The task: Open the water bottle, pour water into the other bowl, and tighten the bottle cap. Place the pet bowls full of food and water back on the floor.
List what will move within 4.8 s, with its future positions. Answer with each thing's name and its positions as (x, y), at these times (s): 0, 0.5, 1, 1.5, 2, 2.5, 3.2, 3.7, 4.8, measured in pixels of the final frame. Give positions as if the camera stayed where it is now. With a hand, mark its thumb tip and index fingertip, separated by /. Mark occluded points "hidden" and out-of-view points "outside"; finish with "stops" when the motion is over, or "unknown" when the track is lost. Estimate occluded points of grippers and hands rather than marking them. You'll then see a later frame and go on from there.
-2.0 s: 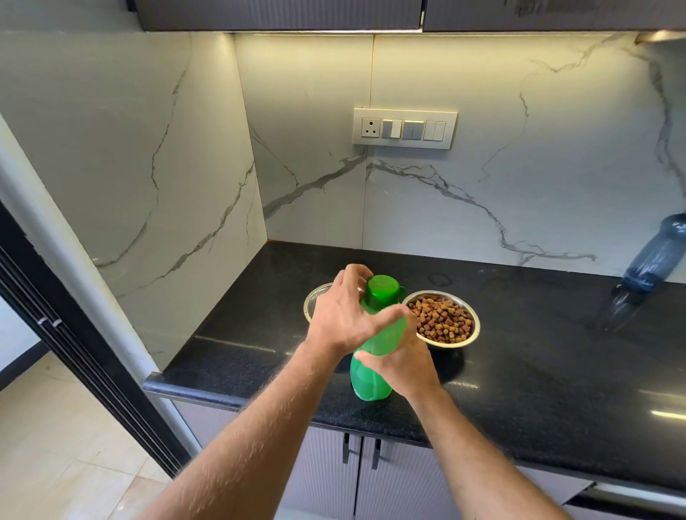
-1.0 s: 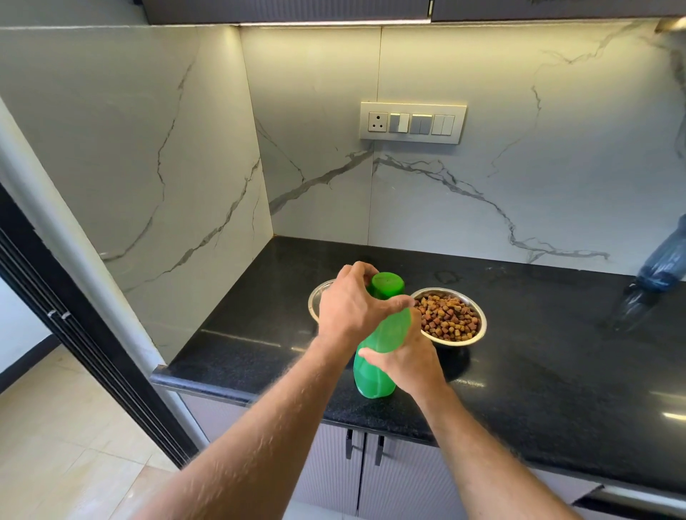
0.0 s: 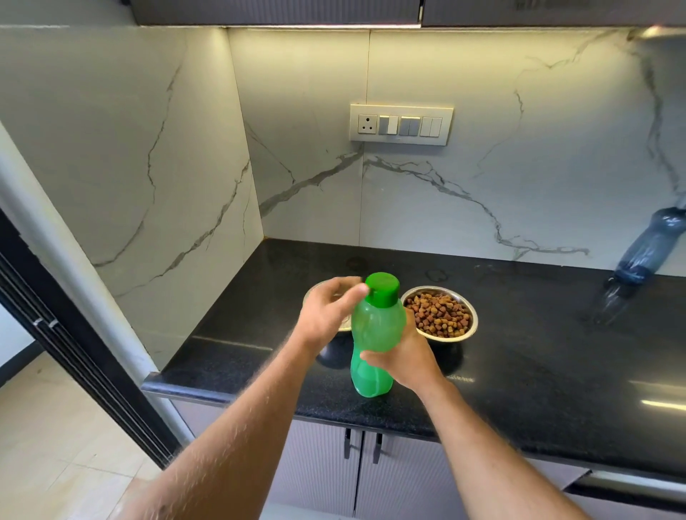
green water bottle: (376, 337) (378, 259) (418, 227) (420, 233) stops
steel water bowl: (343, 322) (343, 322) (343, 322) (343, 322) (343, 322) (343, 322) (343, 322) (343, 322) (338, 307)
left hand: (370, 292)/(364, 284) (332, 334)/(330, 331) (348, 290)/(347, 292) (358, 283)/(357, 285) (354, 281)/(354, 282) (340, 290)/(342, 287) (351, 315)/(354, 308) (346, 305)/(348, 306) (322, 325)/(309, 323)
right hand: (361, 358)/(390, 310) (359, 266)/(390, 238) (402, 235)/(431, 218) (406, 241)/(434, 228) (417, 253)/(434, 247) (431, 269)/(433, 268) (452, 327)/(451, 315) (459, 334)/(469, 329) (443, 330)/(449, 316)

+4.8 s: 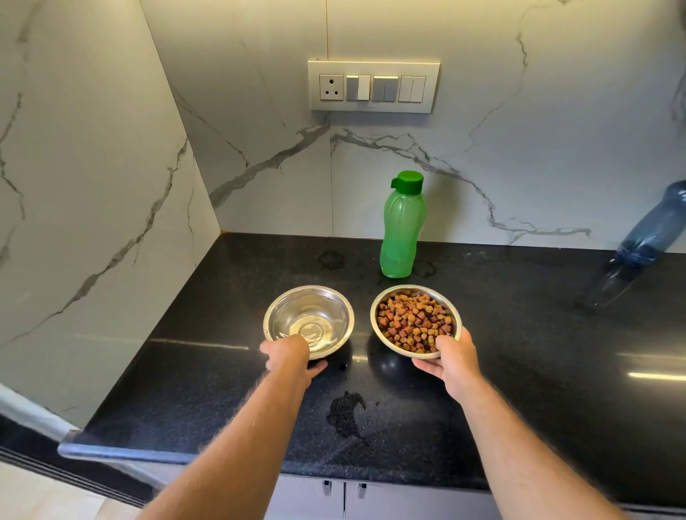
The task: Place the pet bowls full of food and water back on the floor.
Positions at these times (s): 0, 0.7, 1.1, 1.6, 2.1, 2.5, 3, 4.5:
steel water bowl: (309, 322) (309, 323) (315, 321) (305, 317) (262, 345) (191, 403) (49, 509) outside
steel bowl of kibble: (415, 321) (414, 321) (413, 322) (407, 301) (372, 309) (316, 329) (214, 381) outside
left hand: (288, 349)/(274, 344) (298, 352)/(280, 334) (300, 350)/(284, 330) (292, 347)/(274, 326) (257, 375)/(226, 361) (187, 453)/(151, 433) outside outside
right hand: (434, 343)/(440, 323) (426, 349)/(440, 322) (426, 348)/(440, 322) (425, 324)/(434, 299) (397, 330)/(397, 299) (345, 347)/(342, 317) (249, 395)/(244, 358) outside

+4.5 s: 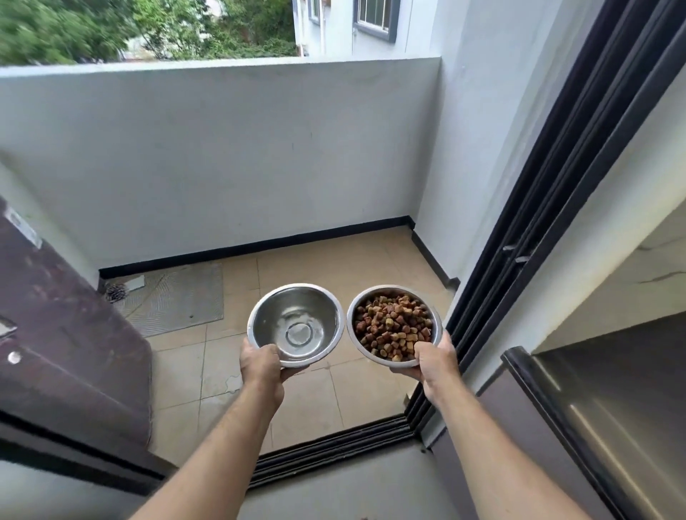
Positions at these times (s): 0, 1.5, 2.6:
steel water bowl: (295, 325) (259, 279) (281, 331)
steel bowl of kibble: (393, 326) (334, 275) (335, 323)
left hand: (280, 363)/(268, 325) (248, 303)/(241, 281) (273, 348)/(266, 334)
right hand: (415, 356)/(421, 323) (349, 292)/(349, 270) (346, 337)/(346, 320)

